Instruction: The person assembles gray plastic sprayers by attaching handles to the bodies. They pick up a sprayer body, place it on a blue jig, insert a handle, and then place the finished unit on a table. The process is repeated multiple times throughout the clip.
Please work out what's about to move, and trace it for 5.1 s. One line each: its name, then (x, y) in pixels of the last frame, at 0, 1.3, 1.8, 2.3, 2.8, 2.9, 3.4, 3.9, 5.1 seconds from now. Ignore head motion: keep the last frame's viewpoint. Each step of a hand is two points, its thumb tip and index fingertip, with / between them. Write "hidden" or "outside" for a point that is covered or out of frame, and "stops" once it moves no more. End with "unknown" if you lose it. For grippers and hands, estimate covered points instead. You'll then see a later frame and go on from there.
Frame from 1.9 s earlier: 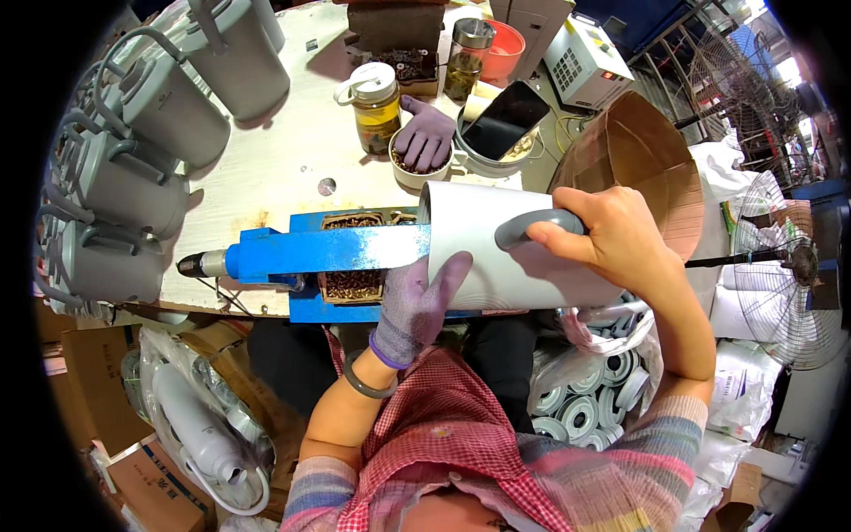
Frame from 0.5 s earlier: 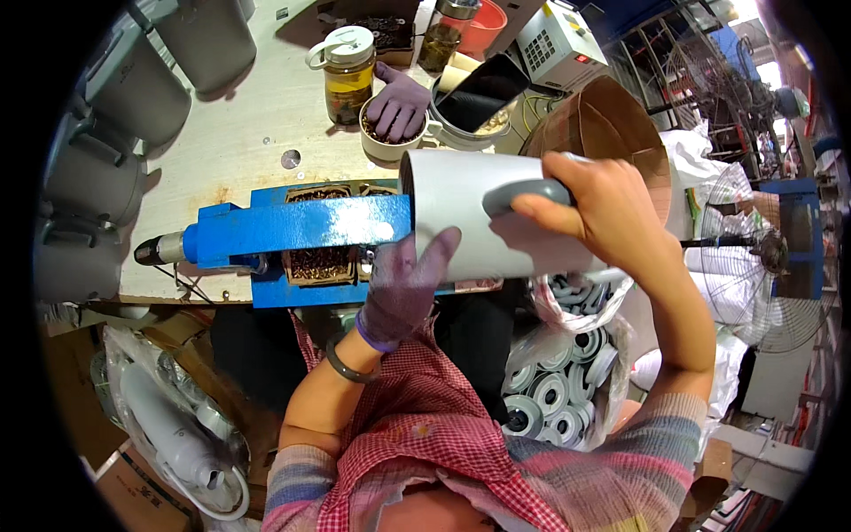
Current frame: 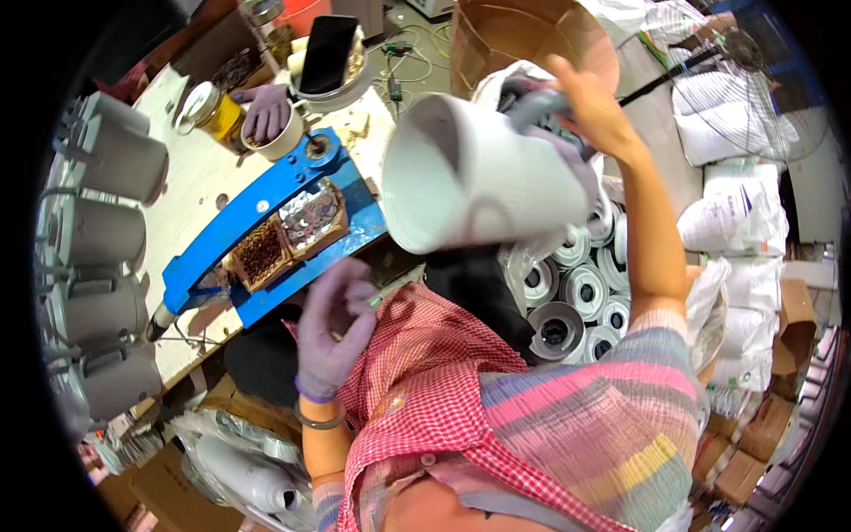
gray plastic jug body with side handle: (485, 173) (288, 320) (294, 380) (269, 418) (225, 482) (266, 524) (122, 407) (127, 366) (116, 364)
gray plastic jug body with loop handle: (97, 230) (97, 230) (97, 230) (97, 230) (97, 230) (97, 230) (97, 230) (98, 225) (480, 108)
round gray base cap: hidden (464, 336) (310, 274) (319, 285) (212, 320) (243, 389) hidden hidden hidden
left hand: (367, 316)/(345, 259) (228, 417)/(231, 395) (265, 455)/(257, 434) (249, 492)/(237, 467) outside outside (81, 401)/(74, 400) (162, 349)/(150, 409) (256, 281)/(248, 260)
right hand: (551, 74)/(538, 76) (485, 324)/(485, 285) (370, 334)/(349, 259) (344, 357)/(334, 298) (226, 327)/(226, 332) (217, 384)/(239, 391) (147, 353)/(135, 320) (57, 236)/(56, 208) (643, 97)/(607, 73)

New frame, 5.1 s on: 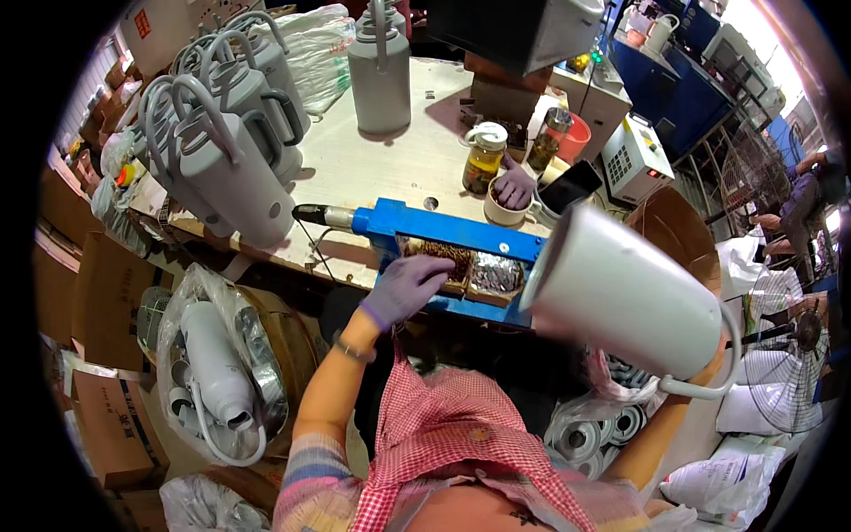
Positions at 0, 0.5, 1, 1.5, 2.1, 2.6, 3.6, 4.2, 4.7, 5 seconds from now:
gray plastic jug body with loop handle: (628, 295) (647, 341) (615, 335) (603, 344) (621, 347) (616, 347) (603, 353) (596, 347) (598, 351) (592, 353)
left hand: (444, 277)/(449, 261) (442, 259)/(441, 249) (564, 242)/(562, 234) (560, 245)/(559, 236) (483, 285)/(476, 278) (524, 277)/(525, 267) (478, 256)/(490, 233) (480, 248)/(484, 238) (477, 243)/(478, 233) (467, 235)/(465, 227)
right hand: (719, 338)/(708, 316) (686, 395)/(682, 380) (671, 389)/(669, 376) (673, 394)/(669, 379) (666, 398)/(667, 390) (674, 397)/(670, 385) (672, 400)/(665, 386) (672, 388)/(664, 375) stops

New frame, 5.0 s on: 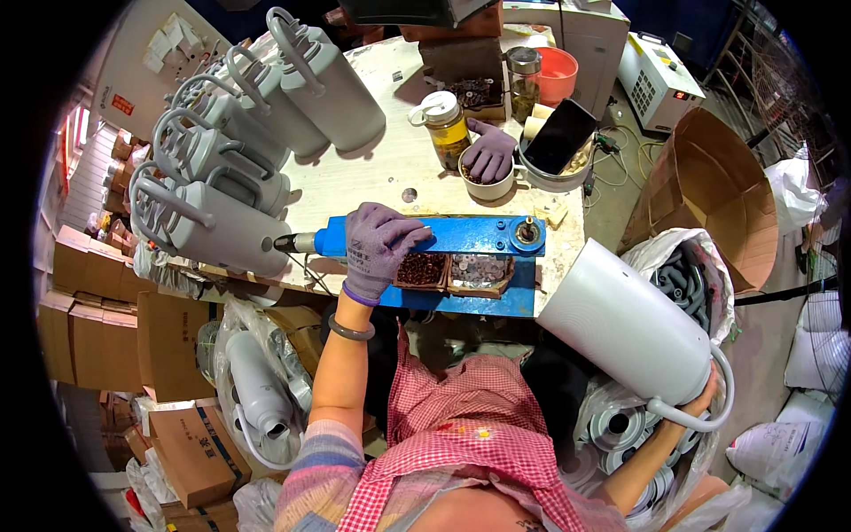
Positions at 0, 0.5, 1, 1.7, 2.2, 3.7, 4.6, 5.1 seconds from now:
gray plastic jug body with loop handle: (629, 326) (627, 326) (627, 326) (636, 275) (455, 236) (459, 238) (449, 246) (450, 226)
left hand: (423, 235)/(418, 226) (436, 255)/(438, 233) (509, 232)/(509, 215) (493, 248)/(495, 206) (367, 261)/(369, 262) (347, 264)/(348, 260) (363, 261)/(364, 253) (353, 239)/(352, 228)
right hand: (717, 373)/(706, 357) (714, 372)/(709, 355) (717, 372)/(708, 357) (756, 299)/(743, 280) (597, 229)/(586, 206) (583, 265)/(588, 217) (675, 300)/(679, 303) (715, 355)/(729, 347)

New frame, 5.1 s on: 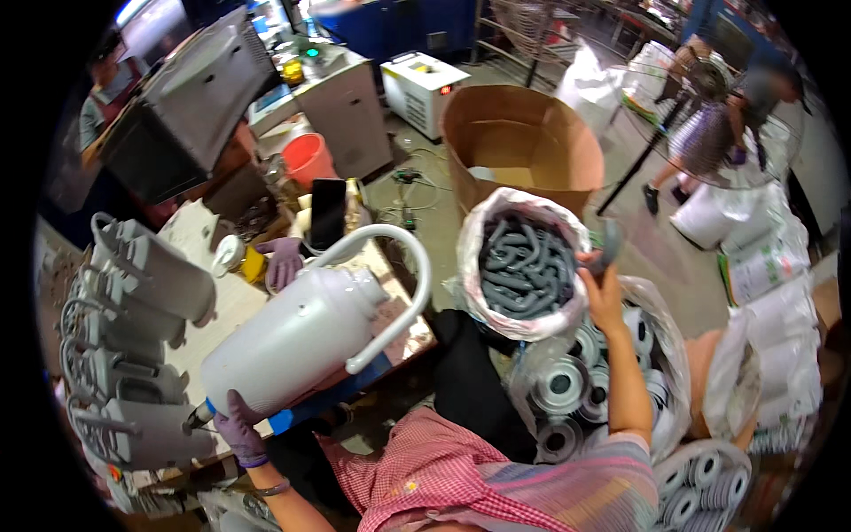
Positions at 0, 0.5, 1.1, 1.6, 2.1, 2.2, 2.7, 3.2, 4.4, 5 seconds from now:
gray plastic jug body with loop handle: (290, 339) (291, 340) (279, 349) (270, 352) (263, 353) (264, 352) (260, 354) (416, 303) (445, 307) (432, 308)
dark gray side handle: (606, 247) (561, 253) (238, 226) (232, 307) (234, 312) (235, 315) (233, 289) (431, 219) (479, 254) (466, 260)
left hand: (228, 391)/(226, 383) (232, 389)/(231, 381) (240, 383)/(244, 380) (244, 385)/(247, 378) (246, 384)/(244, 377) (248, 386)/(246, 378) (221, 411)/(212, 394) (302, 368)/(296, 367) (305, 311)/(306, 300) (303, 320)/(308, 302)
right hand: (584, 273)/(592, 255) (569, 275)/(567, 248) (261, 240)/(267, 252) (235, 316)/(253, 303) (240, 318)/(252, 303) (243, 322)/(254, 306) (238, 308)/(251, 282) (428, 230)/(437, 221) (481, 268)/(484, 255) (471, 274)/(474, 257)

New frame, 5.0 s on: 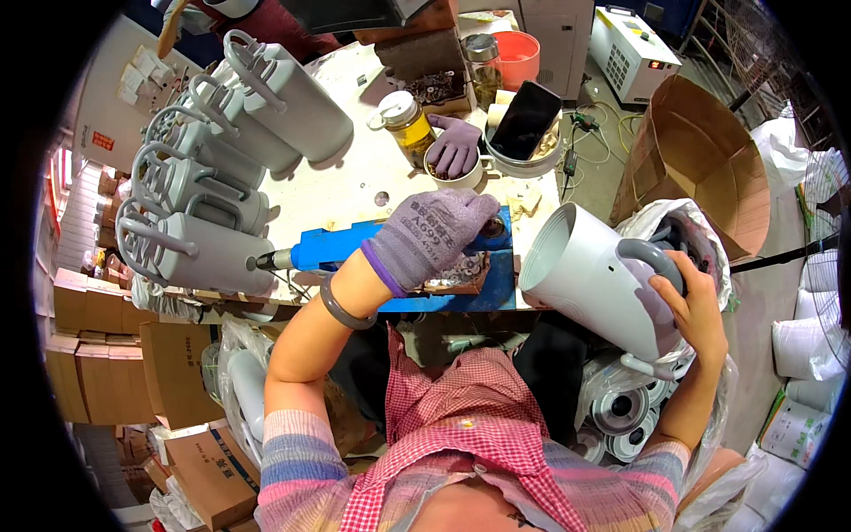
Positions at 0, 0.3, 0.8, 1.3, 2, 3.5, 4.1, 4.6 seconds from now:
gray plastic jug body with loop handle: (601, 283) (591, 281) (595, 289) (599, 284) (523, 227) (493, 218) stops
dark gray side handle: (658, 261) (652, 257) (665, 271) (663, 260) (534, 176) (541, 201) (553, 207) (542, 209)
left hand: (470, 224)/(486, 208) (464, 226)/(485, 187) (433, 254)/(429, 237) (487, 229)/(487, 207) (460, 226)/(478, 239) (475, 240)/(486, 241) (483, 241)/(489, 248) (479, 240)/(491, 235)
right hand: (657, 278)/(664, 262) (652, 277)/(657, 258) (661, 289)/(667, 276) (661, 274)/(665, 264) (520, 188)/(556, 183) (529, 201)/(577, 198) (535, 217)/(584, 204) (525, 219)/(574, 204)

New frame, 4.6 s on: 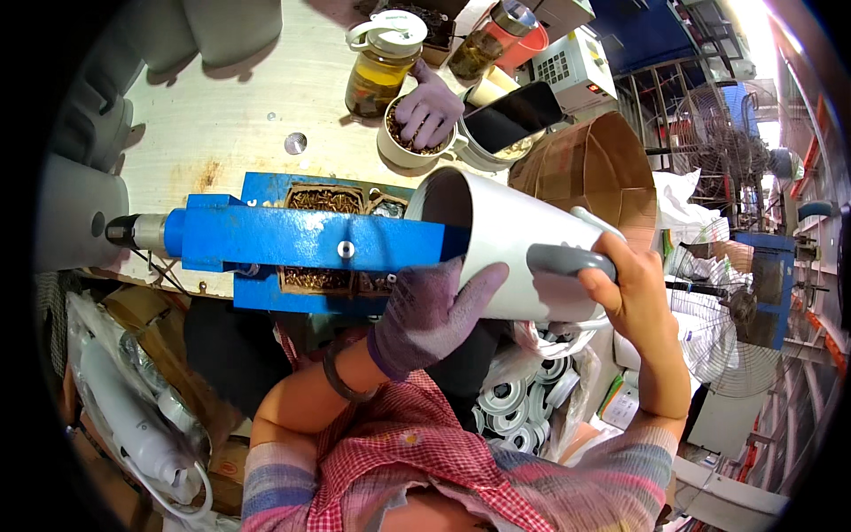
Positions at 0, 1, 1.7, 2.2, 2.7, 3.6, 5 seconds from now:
gray plastic jug body with loop handle: (512, 250) (498, 448) (433, 392) (363, 391) (291, 502) (220, 486) hidden
dark gray side handle: (574, 261) (559, 382) (459, 310) (330, 281) (221, 500) (95, 436) (69, 217)
round gray base cap: hidden hidden (540, 399) (527, 453) (475, 415) (373, 411) hidden
left hand: (501, 275)/(500, 264) (438, 402)/(464, 369) (363, 379)/(359, 353) (222, 393)/(237, 382) (188, 525)/(151, 511) (147, 506)/(122, 491) unknown
right hand: (571, 275)/(597, 261) (587, 373)/(580, 356) (558, 410)/(540, 404) (488, 494)/(523, 465) (478, 481)/(449, 393) (416, 458)/(370, 395) (54, 283)/(84, 270)

